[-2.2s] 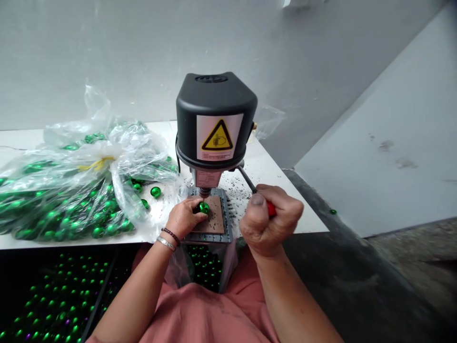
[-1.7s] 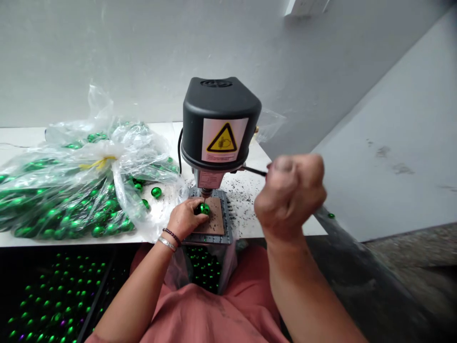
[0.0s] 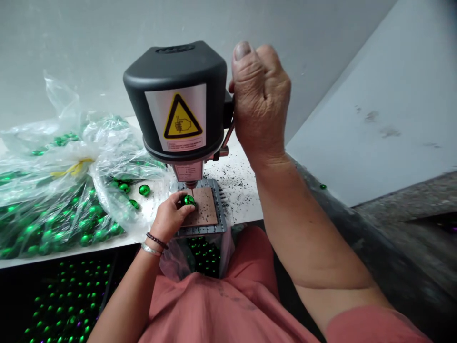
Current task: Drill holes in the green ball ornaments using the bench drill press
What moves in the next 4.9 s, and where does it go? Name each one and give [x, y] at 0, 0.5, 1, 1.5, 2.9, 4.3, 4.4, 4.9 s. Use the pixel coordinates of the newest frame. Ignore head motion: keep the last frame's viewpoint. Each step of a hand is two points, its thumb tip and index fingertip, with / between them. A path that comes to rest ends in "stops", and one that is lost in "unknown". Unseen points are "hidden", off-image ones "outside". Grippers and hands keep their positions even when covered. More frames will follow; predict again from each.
drill press feed lever with red knob: [237, 110] [239, 109] [239, 111] [257, 173] [255, 107] [257, 106] stops
green ball ornament: [189, 201] [195, 201] [194, 200] [195, 200] [192, 212] hidden hidden hidden
green ball ornament: [144, 191] [144, 191] [144, 191] [144, 191] [144, 191] [156, 192] [161, 193] [187, 198]
left hand: [192, 206]/[190, 195] [199, 205]/[198, 193] [198, 206]/[195, 193] [199, 206]/[195, 194] [196, 218]/[196, 207] [156, 192]/[158, 186] [158, 194]/[163, 186] [191, 202]/[189, 196]
right hand: [239, 46]/[243, 86] [240, 50]/[246, 89] [232, 53]/[234, 100] [243, 167]/[231, 156] [240, 77]/[232, 86] [240, 81]/[232, 84] [241, 82]/[232, 84] [244, 78]/[235, 87]

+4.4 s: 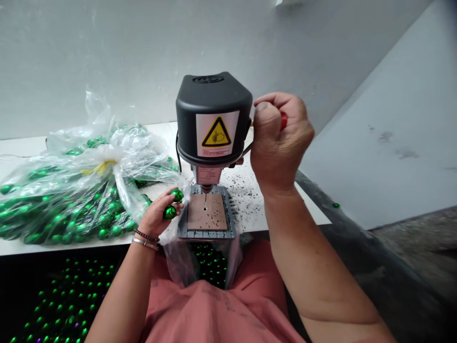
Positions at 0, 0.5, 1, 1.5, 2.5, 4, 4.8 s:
drill press feed lever with red knob: [276, 125] [277, 124] [281, 129] [271, 188] [278, 156] [267, 110] [273, 116]
green ball ornament: [176, 195] [200, 202] [207, 206] [206, 205] [205, 206] hidden hidden
green ball ornament: [170, 212] hidden hidden hidden hidden [200, 207] [206, 205]
left hand: [175, 195]/[178, 188] [204, 205]/[201, 200] [209, 211]/[205, 199] [209, 212]/[207, 199] [206, 213]/[204, 202] [202, 212]/[199, 202] [211, 211]/[208, 200]
right hand: [263, 105]/[254, 106] [266, 103]/[257, 108] [269, 105]/[261, 122] [254, 179]/[260, 183] [263, 150]/[263, 156] [252, 90]/[267, 108] [258, 98]/[268, 116]

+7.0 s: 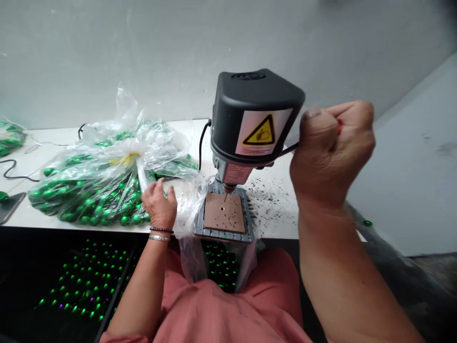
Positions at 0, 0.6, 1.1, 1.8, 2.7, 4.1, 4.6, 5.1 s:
drill press feed lever with red knob: [327, 131] [330, 137] [333, 144] [332, 153] [331, 157] [317, 108] [335, 139] [309, 197]
green ball ornament: hidden hidden [190, 182] [197, 183] [208, 200] [222, 205] stops
left hand: [173, 188]/[165, 181] [179, 184]/[181, 176] [189, 192]/[185, 183] [202, 186]/[200, 182] [210, 203]/[209, 194] [225, 212]/[226, 199] [229, 213]/[225, 209] [228, 212]/[224, 210]
right hand: [317, 107]/[309, 128] [318, 117]/[313, 130] [320, 125]/[315, 138] [318, 134]/[317, 145] [316, 139]/[315, 149] [298, 87]/[315, 108] [321, 118]/[322, 136] [293, 188]/[297, 192]

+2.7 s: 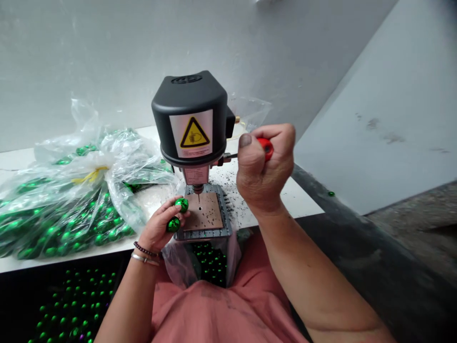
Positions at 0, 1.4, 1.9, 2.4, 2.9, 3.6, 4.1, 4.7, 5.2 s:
drill press feed lever with red knob: [260, 151] [249, 108] [260, 135] [254, 188] [251, 195] [258, 145] [260, 145] [257, 122] [252, 110]
green ball ornament: [174, 225] hidden hidden hidden hidden hidden [178, 225] [186, 205] [199, 205]
green ball ornament: [181, 205] [199, 206] [201, 205] [201, 206] [201, 205] [200, 209] hidden hidden hidden
left hand: [182, 207]/[182, 198] [202, 213]/[201, 200] [205, 212]/[202, 209] [205, 212]/[201, 211] [205, 212]/[201, 210] [203, 215]/[200, 214] [183, 193]/[194, 206] [190, 204]/[190, 199] [201, 211]/[197, 198]
right hand: [245, 137]/[248, 145] [230, 90]/[247, 108] [245, 117]/[251, 132] [242, 182]/[245, 185] [238, 191]/[242, 187] [246, 128]/[247, 143] [245, 129]/[249, 142] [239, 104]/[251, 123] [237, 92]/[248, 110]

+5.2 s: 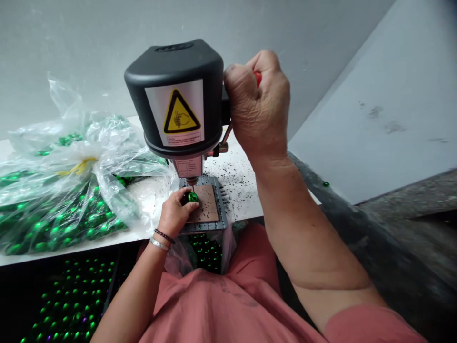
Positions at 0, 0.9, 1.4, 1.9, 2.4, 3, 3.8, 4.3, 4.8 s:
drill press feed lever with red knob: [251, 87] [261, 123] [254, 178] [249, 188] [258, 105] [254, 102] [257, 99] [257, 103] [261, 103]
clear plastic bag of green ornaments with yellow tie: [72, 190] [72, 190] [72, 190] [72, 190] [72, 190] [72, 190] [58, 172] [76, 185] [66, 181]
left hand: [195, 203]/[192, 191] [199, 203]/[195, 192] [199, 203]/[195, 193] [199, 204]/[196, 192] [196, 205]/[193, 198] [136, 197]/[136, 191] [74, 162]/[83, 166] [99, 209]/[86, 213] [41, 193]/[47, 193]
right hand: [234, 62]/[246, 88] [243, 108]/[253, 122] [236, 173]/[242, 175] [233, 187]/[237, 184] [241, 79]/[244, 106] [237, 77]/[241, 103] [235, 79]/[241, 100] [234, 84]/[242, 98] [237, 87]/[243, 102]

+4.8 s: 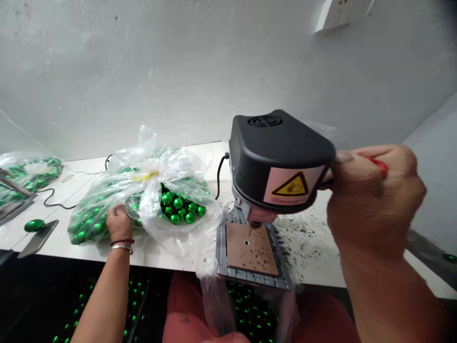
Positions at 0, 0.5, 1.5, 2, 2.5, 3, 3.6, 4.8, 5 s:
drill press feed lever with red knob: [370, 171] [369, 171] [372, 180] [350, 151] [353, 149] [350, 149] [377, 242] [380, 222] [380, 194]
green ball ornament: [201, 210] [203, 213] [222, 239] [245, 244] [255, 244] [261, 241] [257, 242] [253, 242] [256, 268]
green ball ornament: hidden [188, 204] [204, 250] [222, 244] [231, 246] hidden hidden hidden hidden
left hand: [122, 206]/[124, 205] [201, 215]/[200, 207] [212, 237]/[210, 221] [240, 246]/[232, 232] [246, 247]/[241, 233] [256, 246]/[252, 234] [254, 249]/[249, 240] [253, 247]/[247, 245] [260, 276]/[254, 271]
right hand: [337, 153]/[337, 162] [339, 156]/[337, 162] [351, 160]/[345, 168] [332, 131]/[341, 155] [330, 127]/[345, 152] [323, 130]/[347, 152] [342, 224]/[359, 234] [356, 212]/[356, 220] [365, 170]/[359, 186]

